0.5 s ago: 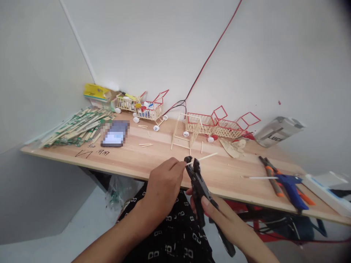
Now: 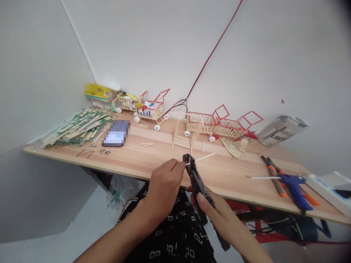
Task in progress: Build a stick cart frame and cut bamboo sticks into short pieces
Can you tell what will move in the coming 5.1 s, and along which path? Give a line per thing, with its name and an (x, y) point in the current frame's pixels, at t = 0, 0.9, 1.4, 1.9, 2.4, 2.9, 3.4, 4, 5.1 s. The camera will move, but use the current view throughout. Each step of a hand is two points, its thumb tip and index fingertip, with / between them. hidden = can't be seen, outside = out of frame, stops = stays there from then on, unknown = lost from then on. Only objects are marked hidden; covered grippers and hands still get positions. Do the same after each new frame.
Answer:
black cutting pliers: (199, 186) (202, 186) (202, 185) (202, 185) (202, 185) (202, 185) (203, 184) (202, 181) (195, 179)
bamboo stick: (200, 159) (188, 146) (183, 140) (184, 139) (184, 138) (184, 139) (188, 142) (205, 152) (198, 155)
left hand: (182, 169)/(187, 169) (172, 150)/(173, 151) (170, 137)/(173, 138) (170, 136)/(173, 137) (172, 136)/(174, 137) (172, 136)/(174, 138) (174, 142)/(177, 143) (188, 159)/(192, 158) (184, 164)/(187, 161)
right hand: (196, 194)/(187, 190) (201, 192)/(193, 193) (202, 191)/(194, 193) (202, 192)/(194, 192) (202, 191)/(193, 192) (202, 191)/(193, 192) (203, 190)/(194, 191) (199, 186)/(189, 181) (193, 182)/(192, 196)

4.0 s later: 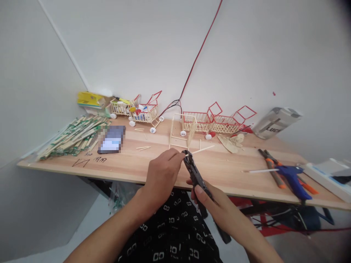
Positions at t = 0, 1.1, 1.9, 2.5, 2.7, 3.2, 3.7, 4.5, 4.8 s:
black cutting pliers: (199, 181) (192, 180) (191, 174) (197, 182) (202, 193) (208, 189) (204, 168) (229, 154) (231, 152)
bamboo stick: (199, 151) (193, 156) (189, 154) (190, 163) (193, 174) (195, 172) (191, 156) (200, 157) (210, 160)
left hand: (182, 160)/(187, 158) (179, 166)/(182, 162) (170, 166)/(173, 160) (172, 176)/(176, 173) (175, 182)/(177, 183) (181, 181)/(179, 187) (178, 168)/(176, 173) (190, 164)/(191, 172) (205, 162)/(204, 174)
right hand: (195, 186)/(186, 182) (189, 183)/(190, 197) (187, 179)/(189, 190) (196, 184)/(198, 201) (200, 192)/(203, 214) (207, 184)/(218, 210) (201, 168)/(214, 188) (219, 159)/(215, 164) (216, 154)/(215, 159)

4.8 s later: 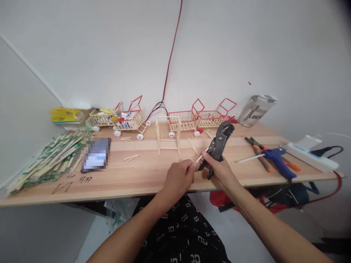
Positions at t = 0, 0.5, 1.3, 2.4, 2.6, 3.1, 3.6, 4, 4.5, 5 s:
black cutting pliers: (217, 148) (230, 149) (231, 149) (206, 147) (203, 147) (198, 148) (207, 145) (199, 140) (198, 141) (197, 145)
bamboo stick: (199, 159) (215, 163) (211, 162) (193, 168) (191, 168) (186, 172) (181, 157) (172, 148) (170, 145) (169, 149)
short bamboo stick piece: (193, 148) (196, 151) (205, 149) (191, 169) (189, 168) (185, 171) (180, 155) (170, 146) (169, 143) (165, 147)
left hand: (194, 162)/(195, 174) (192, 147)/(193, 148) (199, 152)/(201, 152) (199, 164)/(193, 168) (197, 166)/(192, 170) (192, 170)/(189, 173) (176, 162)/(175, 160) (163, 147)/(162, 145) (164, 145)/(161, 141) (165, 145)/(167, 147)
right hand: (203, 152)/(204, 157) (218, 153)/(218, 157) (218, 153)/(215, 156) (192, 158)/(197, 165) (190, 159)/(195, 166) (186, 161)/(184, 156) (191, 151)/(192, 153) (183, 144)/(185, 146) (183, 143)/(184, 146) (183, 150)/(182, 149)

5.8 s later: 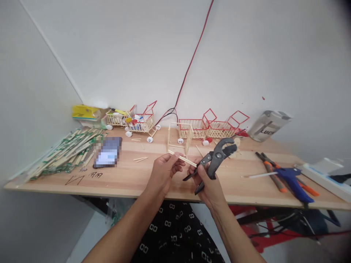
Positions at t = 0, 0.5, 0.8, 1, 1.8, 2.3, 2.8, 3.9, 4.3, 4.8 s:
black cutting pliers: (214, 161) (215, 161) (211, 163) (210, 165) (210, 155) (219, 141) (212, 115) (206, 116) stops
bamboo stick: (183, 159) (183, 160) (183, 160) (184, 160) (190, 171) (191, 150) (187, 122) (183, 123) stops
short bamboo stick piece: (181, 157) (181, 157) (182, 158) (183, 158) (189, 170) (183, 148) (163, 116) (167, 116) stops
left hand: (182, 153)/(183, 157) (185, 155)/(185, 159) (186, 156)/(185, 163) (188, 158)/(187, 160) (193, 174)/(188, 184) (180, 149)/(179, 158) (168, 120)/(163, 123) (172, 120)/(170, 122) stops
right hand: (198, 166)/(196, 164) (197, 166)/(197, 165) (194, 169)/(193, 169) (193, 168)/(193, 170) (194, 162)/(194, 162) (201, 148)/(201, 148) (197, 122)/(199, 122) (193, 122)/(193, 122) stops

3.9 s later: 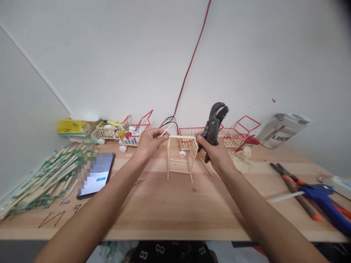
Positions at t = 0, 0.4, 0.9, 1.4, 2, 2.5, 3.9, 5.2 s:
black cutting pliers: (213, 129) (214, 130) (212, 130) (211, 130) (209, 129) (219, 129) (250, 220) (247, 225)
bamboo stick: (184, 137) (185, 137) (184, 137) (183, 137) (183, 137) (189, 134) outside (224, 261)
short bamboo stick piece: (166, 130) (164, 130) (164, 129) (166, 132) (165, 133) (160, 128) outside (220, 262)
left hand: (171, 135)/(169, 136) (168, 135)/(168, 135) (168, 135)/(167, 134) (170, 136)/(169, 136) (170, 136)/(169, 137) (164, 132)/(162, 135) outside outside
right hand: (197, 137)/(197, 136) (200, 137)/(199, 136) (198, 137)/(198, 137) (196, 137)/(198, 137) (195, 138)/(197, 136) (202, 136)/(204, 134) (237, 240)/(220, 221) (229, 241)/(230, 246)

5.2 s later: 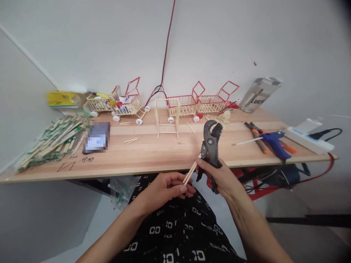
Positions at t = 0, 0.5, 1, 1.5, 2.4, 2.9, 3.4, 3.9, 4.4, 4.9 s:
black cutting pliers: (210, 150) (209, 149) (208, 149) (206, 151) (203, 151) (203, 142) (202, 136) (213, 132) (212, 133) (197, 142)
bamboo stick: (192, 170) (190, 171) (191, 172) (190, 172) (188, 173) (186, 163) (182, 156) (189, 147) (186, 147) (174, 163)
short bamboo stick piece: (190, 171) (188, 171) (188, 172) (187, 172) (185, 173) (176, 160) (168, 149) (154, 141) (156, 145) (152, 145)
left hand: (190, 184)/(195, 183) (187, 184)/(187, 194) (188, 190)/(188, 176) (186, 189)/(188, 184) (186, 183)/(183, 180) (182, 169)/(180, 173) (176, 158)/(172, 162) (153, 148)/(151, 152) (152, 147)/(154, 142) (175, 159)/(180, 155)
right hand: (197, 160)/(199, 165) (195, 159)/(196, 166) (193, 160)/(196, 168) (191, 161)/(195, 168) (189, 161)/(195, 170) (188, 153)/(190, 155) (187, 145)/(187, 146) (195, 138)/(197, 136) (193, 138)/(196, 137) (181, 149)/(180, 147)

